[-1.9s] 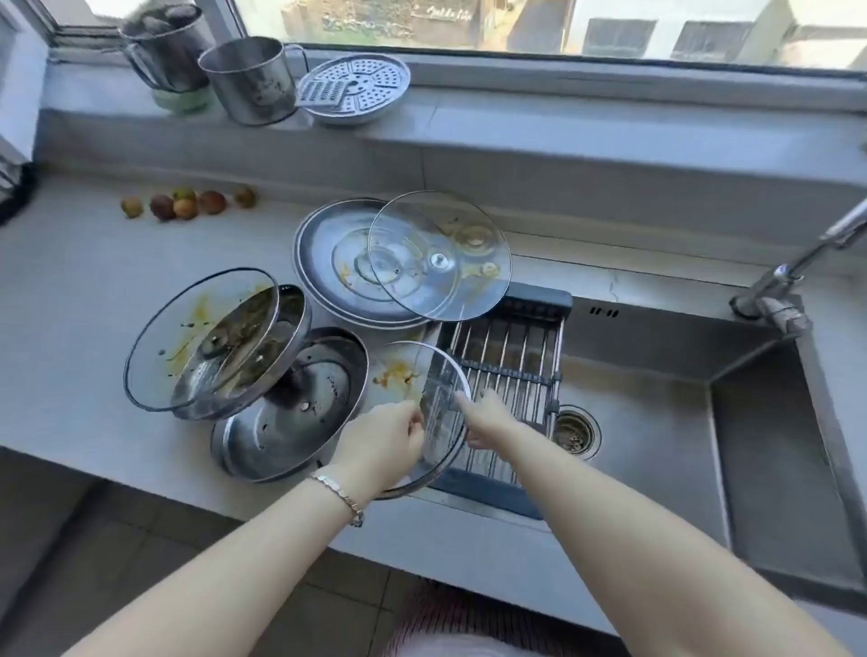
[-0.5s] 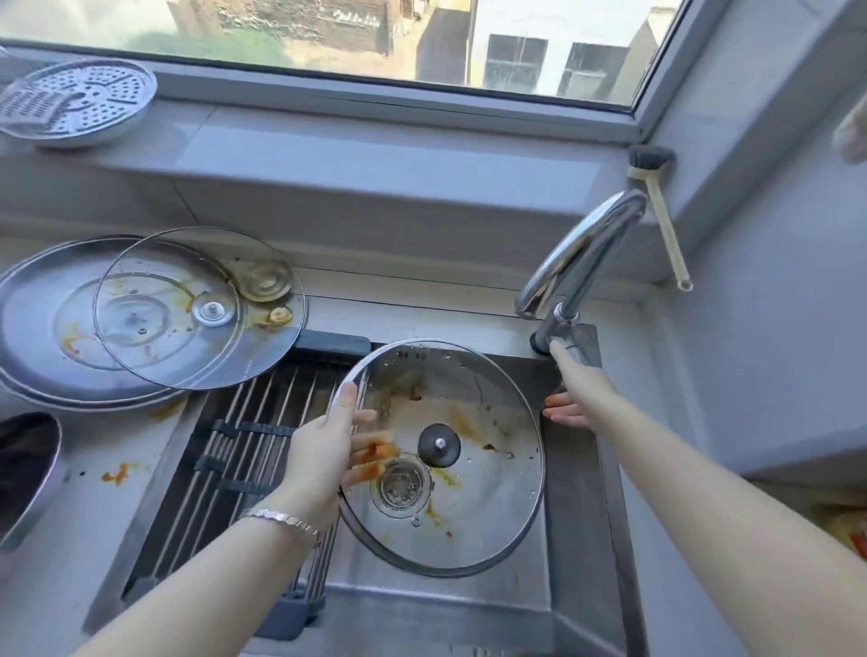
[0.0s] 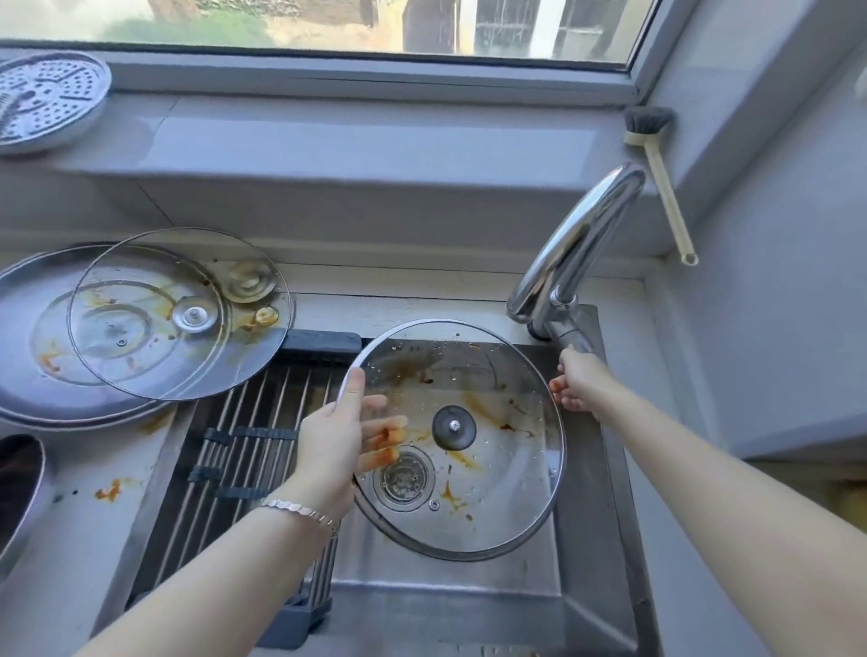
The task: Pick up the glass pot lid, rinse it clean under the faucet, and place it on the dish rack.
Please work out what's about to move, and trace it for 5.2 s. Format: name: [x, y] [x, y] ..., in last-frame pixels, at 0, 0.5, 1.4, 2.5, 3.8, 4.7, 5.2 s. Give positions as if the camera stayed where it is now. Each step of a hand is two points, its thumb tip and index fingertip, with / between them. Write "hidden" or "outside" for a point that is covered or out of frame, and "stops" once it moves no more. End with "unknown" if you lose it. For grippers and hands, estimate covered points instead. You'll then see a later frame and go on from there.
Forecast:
glass pot lid with black knob: [454, 436] [455, 440] [466, 466] [458, 440] [432, 444] [435, 453] [497, 553]
left hand: [359, 365]/[388, 397] [361, 366]/[388, 398] [357, 395]/[390, 433] [351, 378]/[387, 415] [337, 373]/[358, 426] [350, 394]/[368, 430] [467, 510]/[474, 514]
right hand: [563, 357]/[555, 368] [557, 343]/[585, 328] [358, 470]/[359, 390] [363, 418]/[371, 338] [334, 461]/[333, 386] [433, 538]/[450, 531] [460, 476]/[454, 479]

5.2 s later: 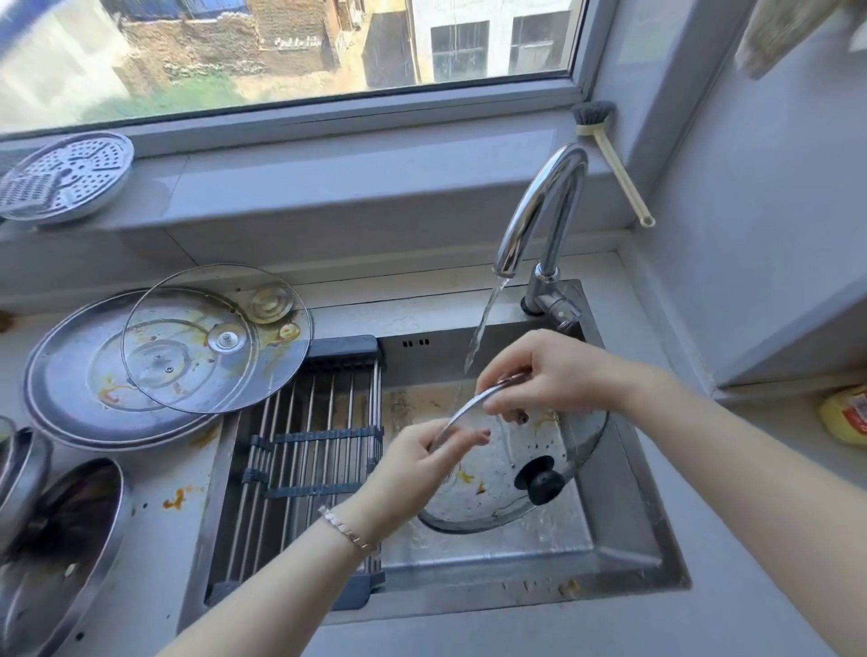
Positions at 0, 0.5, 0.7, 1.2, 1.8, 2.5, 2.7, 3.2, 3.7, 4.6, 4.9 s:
glass pot lid with black knob: [518, 458] [483, 409] [479, 425] [462, 397] [458, 378] [424, 368] [420, 361] [423, 373] [477, 428] [454, 441] [446, 449]
left hand: [488, 425]/[495, 437] [402, 361]/[447, 385] [424, 368]/[465, 399] [402, 347]/[442, 372] [379, 340]/[419, 350] [339, 352]/[387, 359] [330, 353]/[378, 356] [343, 363]/[388, 366] [391, 420]/[409, 425] [403, 401]/[410, 416] [436, 412]/[431, 406]
right hand: [479, 405]/[475, 408] [409, 379]/[418, 325] [459, 319]/[491, 305] [410, 332]/[435, 303] [389, 366]/[386, 330] [446, 434]/[441, 384] [439, 409]/[463, 359] [416, 413]/[447, 355] [545, 372]/[533, 384] [496, 422]/[485, 445] [463, 437]/[458, 423]

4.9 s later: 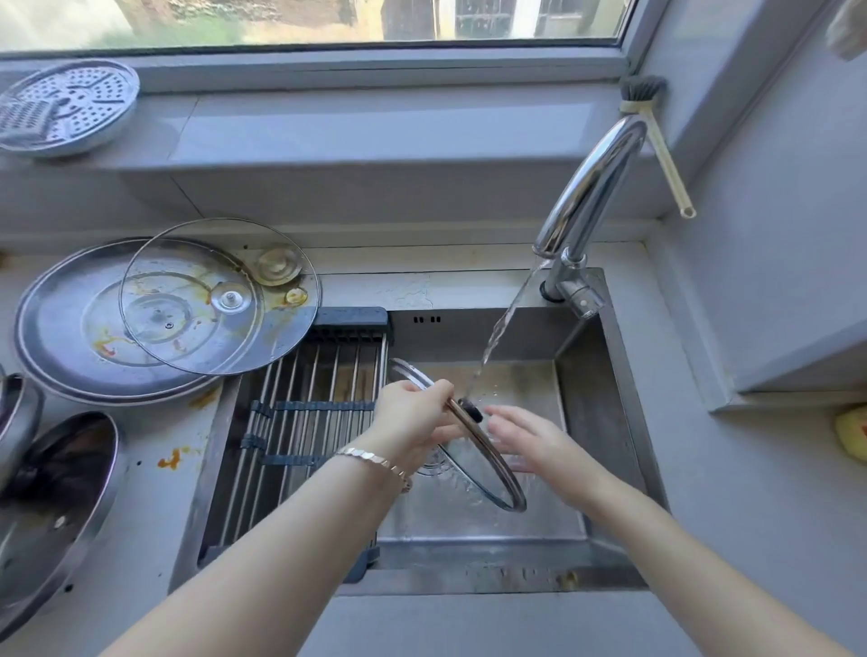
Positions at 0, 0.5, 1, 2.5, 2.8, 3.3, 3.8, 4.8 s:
glass pot lid with black knob: [461, 433] [515, 437] [438, 404] [438, 411] [435, 411] [504, 436] [502, 431] [363, 401]
left hand: [453, 395]/[448, 388] [427, 418]/[400, 424] [367, 347]/[373, 336] [369, 386]/[370, 396] [370, 412]/[365, 410] [380, 425]/[390, 420] [366, 469]/[379, 468] [233, 470]/[246, 470]
right hand: [480, 423]/[473, 408] [589, 404]/[579, 398] [497, 431]/[498, 420] [524, 324]/[553, 301] [419, 502]/[414, 448] [550, 397]/[543, 403] [518, 390]/[518, 397] [398, 379]/[397, 379]

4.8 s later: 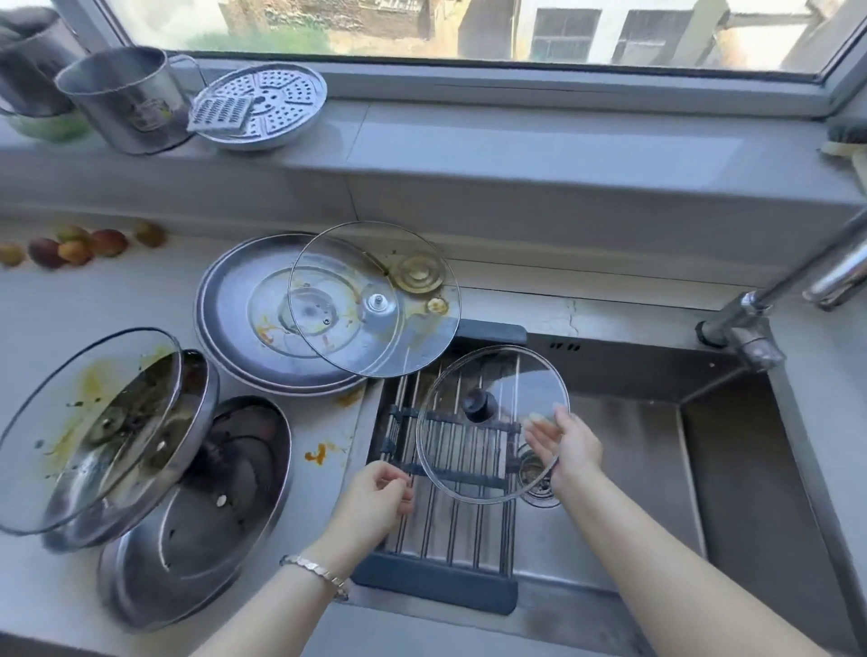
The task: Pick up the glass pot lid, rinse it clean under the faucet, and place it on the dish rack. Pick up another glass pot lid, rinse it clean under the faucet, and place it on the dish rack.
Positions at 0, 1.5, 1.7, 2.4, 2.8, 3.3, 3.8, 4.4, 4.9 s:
glass pot lid with black knob: [490, 421] [469, 423] stops
large glass pot lid with silver knob: [375, 299] [372, 293] [422, 281] [651, 457] [686, 452] [675, 414] [680, 410] [707, 425] [713, 442]
chrome faucet handle: [759, 352] [759, 352] [759, 352] [759, 352] [759, 352] [774, 347] [790, 354] outside outside
left hand: [394, 478]/[410, 481] [296, 285]/[316, 293] [297, 262]/[319, 276] [545, 376]/[580, 424] [579, 394]/[613, 431] [572, 358]/[606, 396] [576, 351]/[612, 391] [592, 359]/[632, 401] [595, 374]/[634, 418]
right hand: [551, 408]/[549, 408] [521, 413]/[509, 402] [555, 348]/[527, 365] [833, 443]/[763, 445] [792, 377]/[765, 409] [760, 353]/[755, 363] [764, 362]/[752, 374] [651, 443]/[626, 365] [664, 435]/[641, 361]

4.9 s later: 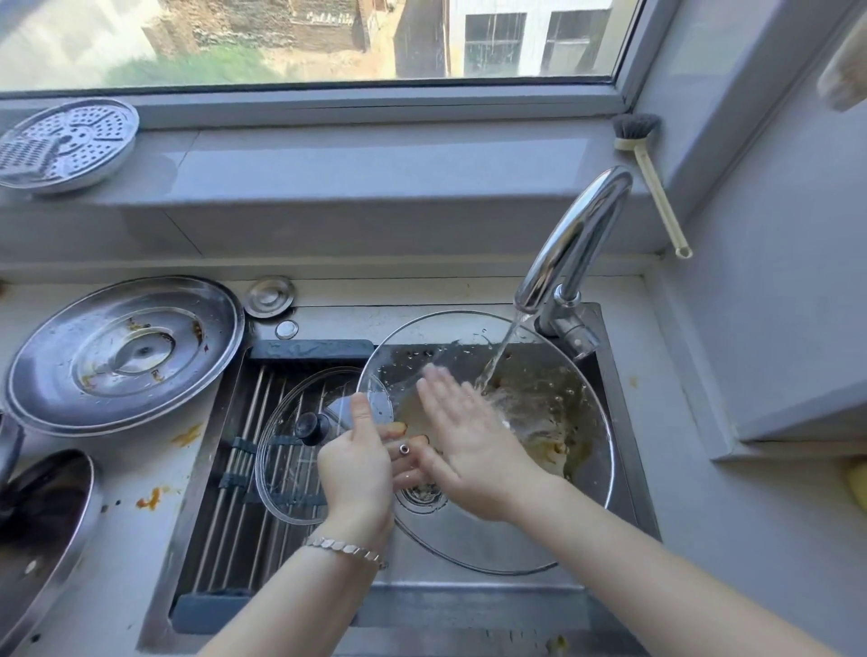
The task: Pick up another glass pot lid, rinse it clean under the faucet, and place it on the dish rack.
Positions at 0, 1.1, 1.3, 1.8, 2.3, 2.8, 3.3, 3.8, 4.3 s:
large glass pot lid with silver knob: [488, 439] [501, 458] [488, 452] [430, 404] [442, 400] [456, 410] [514, 431] [442, 415] [474, 448]
left hand: [361, 390]/[408, 427] [372, 389]/[419, 440] [362, 384]/[412, 430] [317, 369]/[365, 404] [319, 370]/[371, 403] [336, 386]/[386, 419] [362, 395]/[414, 423] [328, 379]/[378, 412] [451, 419]/[461, 455]
right hand: [416, 443]/[419, 369] [404, 396]/[418, 327] [410, 381]/[427, 323] [454, 470]/[480, 404] [398, 520]/[389, 447] [459, 440]/[492, 381] [382, 420]/[367, 364] [497, 505]/[491, 447] [495, 487]/[470, 460]

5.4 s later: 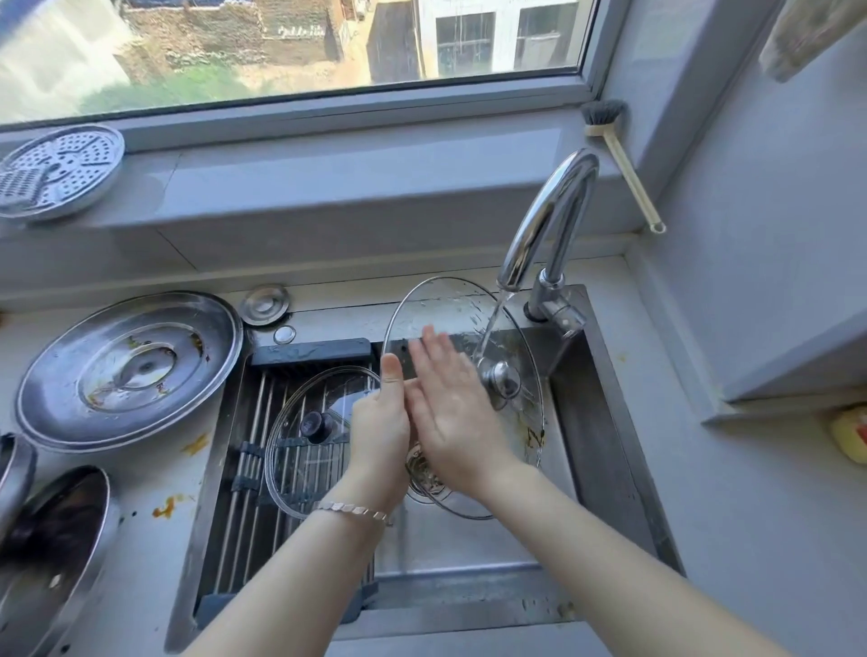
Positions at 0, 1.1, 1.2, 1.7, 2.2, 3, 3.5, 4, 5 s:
large glass pot lid with silver knob: [470, 396] [461, 407] [453, 395] [437, 373] [442, 395] [472, 398] [467, 404] [444, 409] [454, 421]
left hand: [395, 350]/[443, 379] [378, 369]/[431, 394] [352, 359]/[411, 382] [328, 357]/[388, 370] [336, 381]/[394, 389] [369, 370]/[425, 389] [363, 373]/[399, 379] [342, 384]/[399, 404] [352, 374]/[399, 404]
right hand: [410, 381]/[415, 327] [511, 334]/[527, 336] [516, 355]/[528, 335] [468, 379]/[495, 335] [439, 442]/[440, 372] [427, 479]/[403, 431] [372, 394]/[358, 353] [474, 483]/[447, 459] [448, 377]/[474, 382]

